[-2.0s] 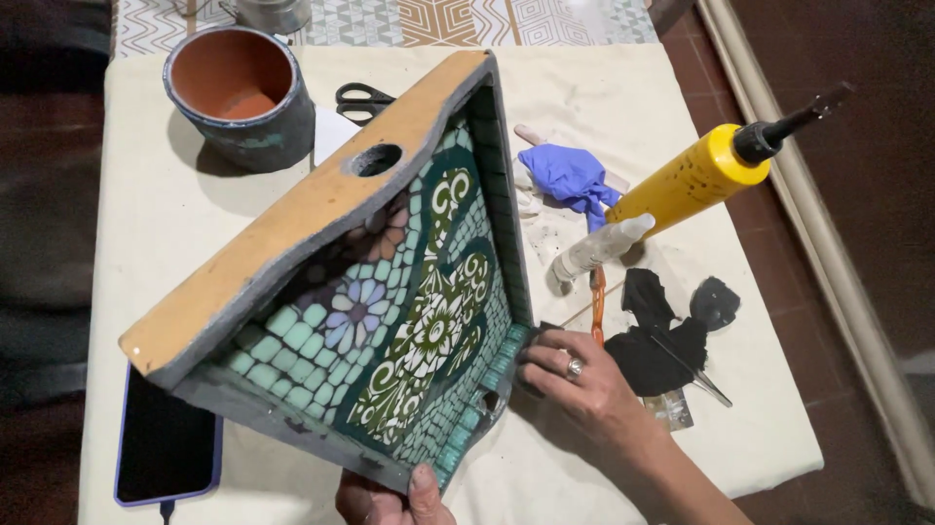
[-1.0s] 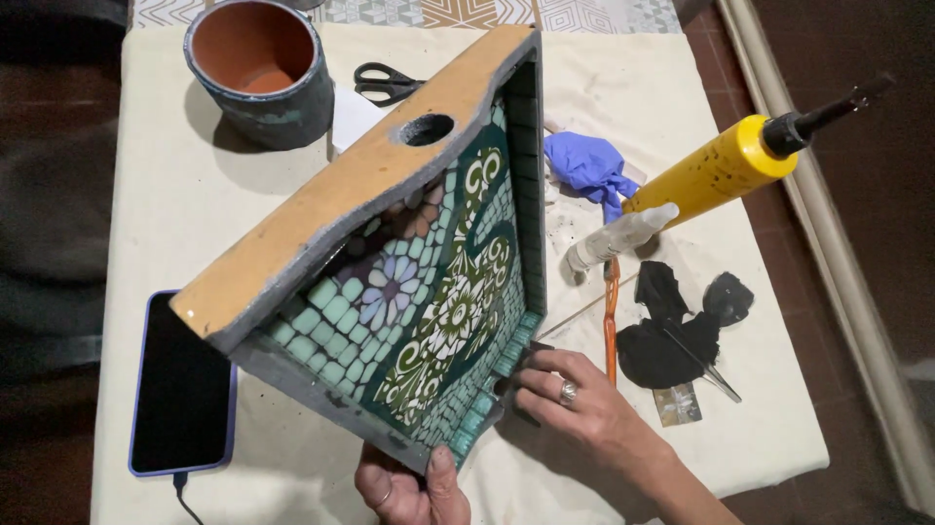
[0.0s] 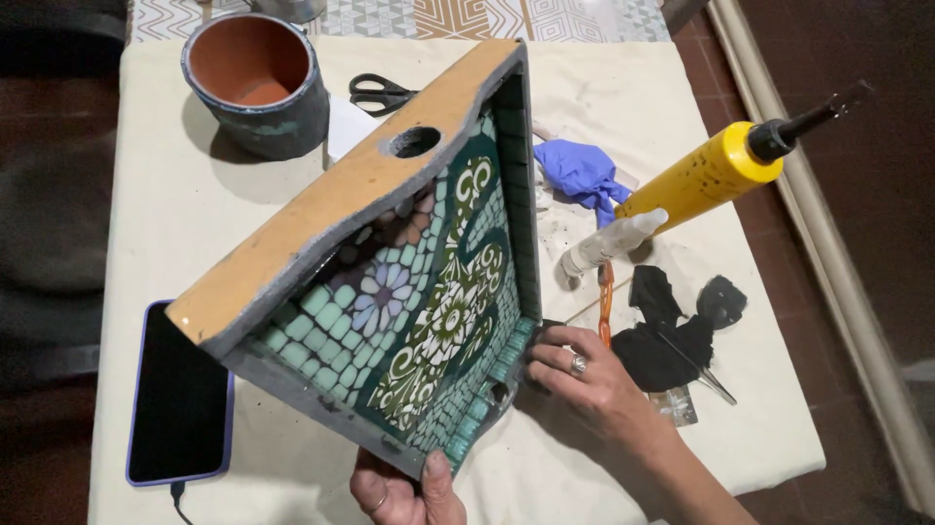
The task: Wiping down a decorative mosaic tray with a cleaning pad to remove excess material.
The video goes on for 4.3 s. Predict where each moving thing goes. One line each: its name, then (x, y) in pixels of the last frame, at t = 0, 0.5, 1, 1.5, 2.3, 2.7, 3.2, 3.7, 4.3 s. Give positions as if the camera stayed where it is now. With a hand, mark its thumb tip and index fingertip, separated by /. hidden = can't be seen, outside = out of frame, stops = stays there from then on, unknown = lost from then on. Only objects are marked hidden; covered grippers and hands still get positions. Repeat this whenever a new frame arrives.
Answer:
green mosaic wooden tray: (409, 284) (397, 285) (401, 284) (401, 281) (380, 283) (375, 282) (334, 266) (314, 329) (416, 285)
small dark gray abrasive pad: (546, 332) (546, 326) (548, 324) (547, 330) (559, 321) (558, 317) (590, 340) (574, 269) (526, 391)
left hand: (433, 459)/(362, 458) (428, 462)/(379, 441) (429, 459)/(377, 441) (435, 457)/(401, 423) (421, 459)/(368, 424) (417, 457)/(388, 422) (391, 443)/(333, 413) (336, 451)/(338, 433) (434, 395)/(366, 348)
right hand: (505, 390)/(518, 380) (507, 385)/(518, 376) (508, 383)/(519, 374) (511, 389)/(523, 374) (536, 356)/(540, 346) (536, 354)/(542, 340) (582, 338)/(573, 330) (557, 274)/(550, 239) (553, 396)/(541, 374)

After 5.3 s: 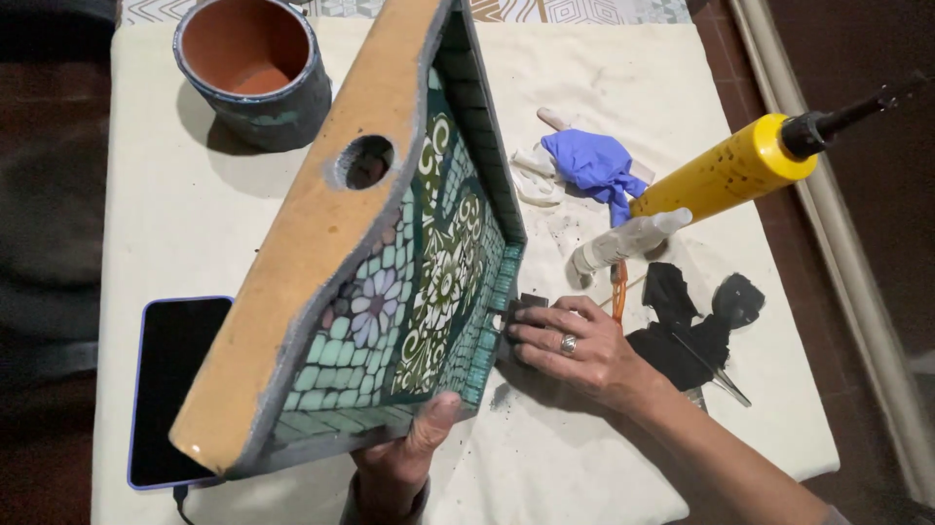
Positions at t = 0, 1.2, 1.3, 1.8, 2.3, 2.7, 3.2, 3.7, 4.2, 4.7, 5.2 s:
small dark gray abrasive pad: (530, 308) (522, 312) (519, 322) (519, 312) (514, 329) (515, 318) (516, 314) (513, 325) (513, 332) (517, 328) (529, 318)
left hand: (448, 404)/(383, 350) (433, 402)/(344, 346) (436, 402)/(355, 347) (433, 399)/(351, 347) (434, 401)/(348, 344) (434, 400)/(349, 345) (430, 396)/(353, 346) (432, 401)/(331, 355) (429, 404)/(332, 356) (429, 397)/(336, 351) (429, 397)/(338, 338)
right hand: (512, 368)/(518, 359) (515, 370)/(517, 360) (512, 377)/(516, 362) (512, 370)/(517, 355) (502, 379)/(510, 367) (514, 377)/(515, 362) (520, 374)/(515, 358) (518, 376)/(516, 362) (502, 386)/(509, 371) (513, 384)/(514, 366) (520, 373)/(520, 358)

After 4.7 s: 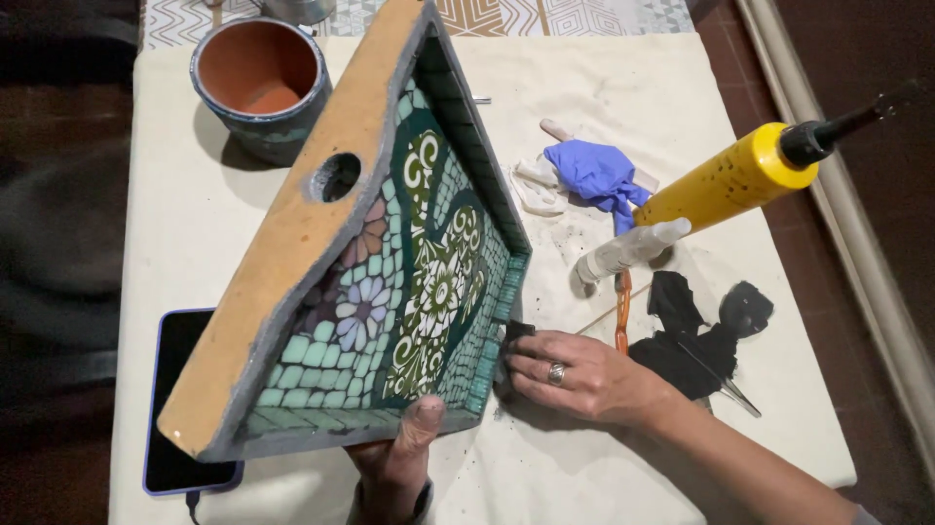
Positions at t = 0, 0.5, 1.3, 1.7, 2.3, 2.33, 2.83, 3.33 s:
small dark gray abrasive pad: (517, 332) (529, 323) (534, 301) (526, 310) (526, 288) (523, 292) (515, 310) (524, 291)
left hand: (430, 401)/(339, 356) (430, 401)/(341, 344) (428, 402)/(342, 352) (425, 401)/(334, 355) (424, 402)/(350, 348) (425, 401)/(354, 348) (429, 400)/(359, 350) (425, 405)/(342, 355)
right hand: (514, 388)/(515, 370) (520, 377)/(521, 363) (522, 347)/(519, 343) (521, 354)/(516, 344) (519, 347)/(508, 329) (516, 351)/(505, 333) (507, 367)/(498, 345) (515, 344)/(500, 332)

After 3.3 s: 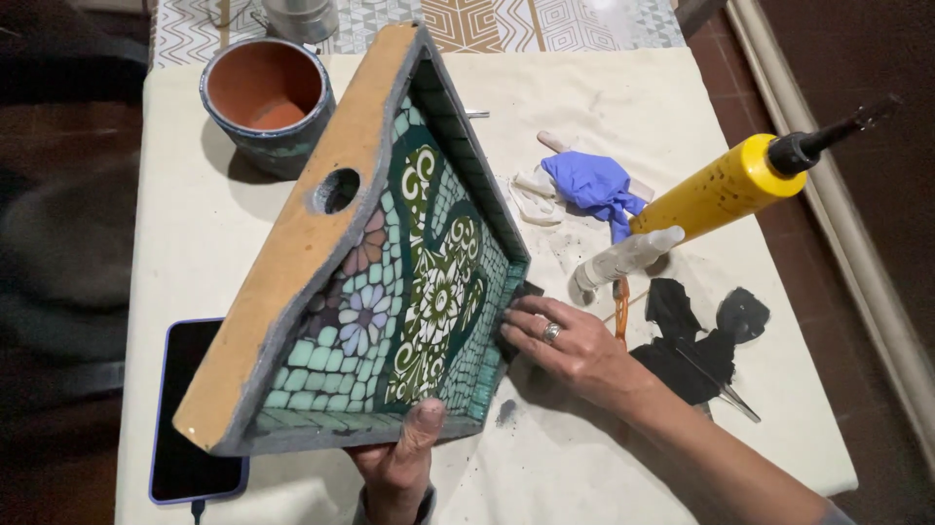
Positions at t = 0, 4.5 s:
small dark gray abrasive pad: (526, 295) (466, 409)
right hand: (518, 346)/(502, 334) (438, 471)/(429, 454)

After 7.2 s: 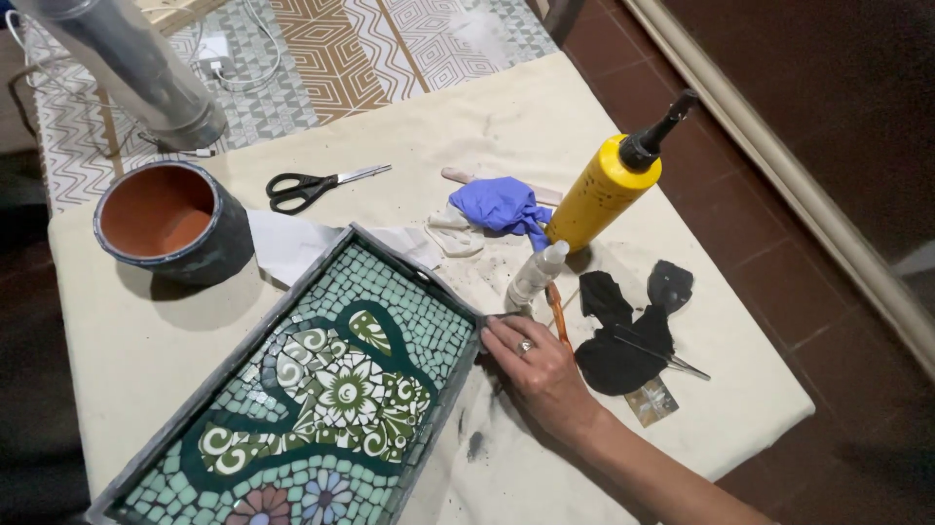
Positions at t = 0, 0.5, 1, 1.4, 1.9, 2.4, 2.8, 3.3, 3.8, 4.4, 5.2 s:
green mosaic wooden tray: hidden hidden (333, 417) (335, 411) (332, 395) (337, 397) (335, 391) stops
small dark gray abrasive pad: (500, 319) (479, 378) (478, 396) (484, 396) (455, 378) (466, 390) (447, 449) (455, 429) (456, 418) (462, 413) (459, 448)
right hand: (486, 363)/(479, 336) (452, 421)/(450, 400) (446, 442)/(442, 420) (474, 420)/(499, 392) (461, 422)/(447, 405) (444, 459)/(440, 435) (430, 517)/(421, 495) (437, 498)/(427, 485) (443, 487)/(430, 475) (435, 498)/(430, 469) (437, 522)/(428, 503)

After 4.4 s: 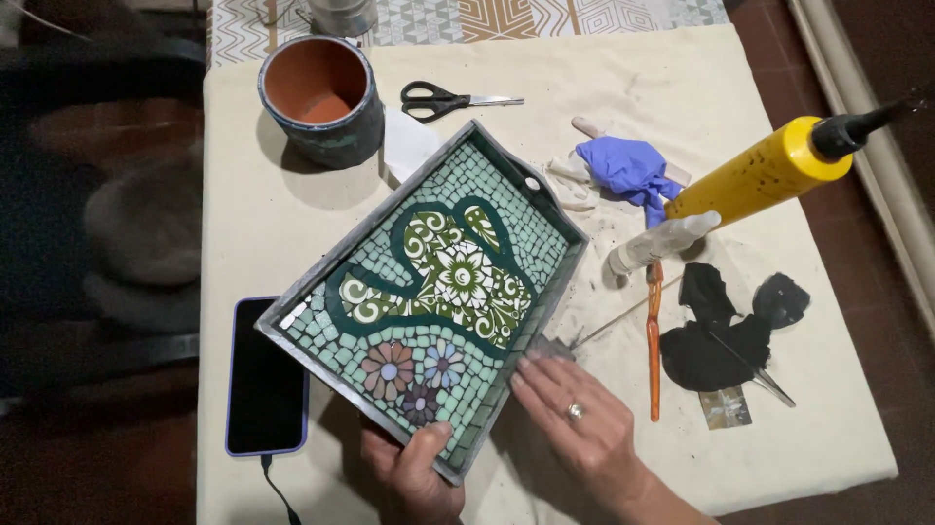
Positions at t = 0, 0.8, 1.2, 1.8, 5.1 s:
small dark gray abrasive pad: (548, 351) (538, 382) (530, 388) (531, 389) (601, 251)
left hand: (434, 442)/(407, 378) (441, 443)/(406, 382) (435, 445)/(396, 389) (433, 449)/(389, 395) unknown
right hand: (504, 421)/(507, 393) (503, 442)/(498, 423) (502, 443)/(499, 419) (500, 443)/(498, 431) (573, 285)/(569, 259)

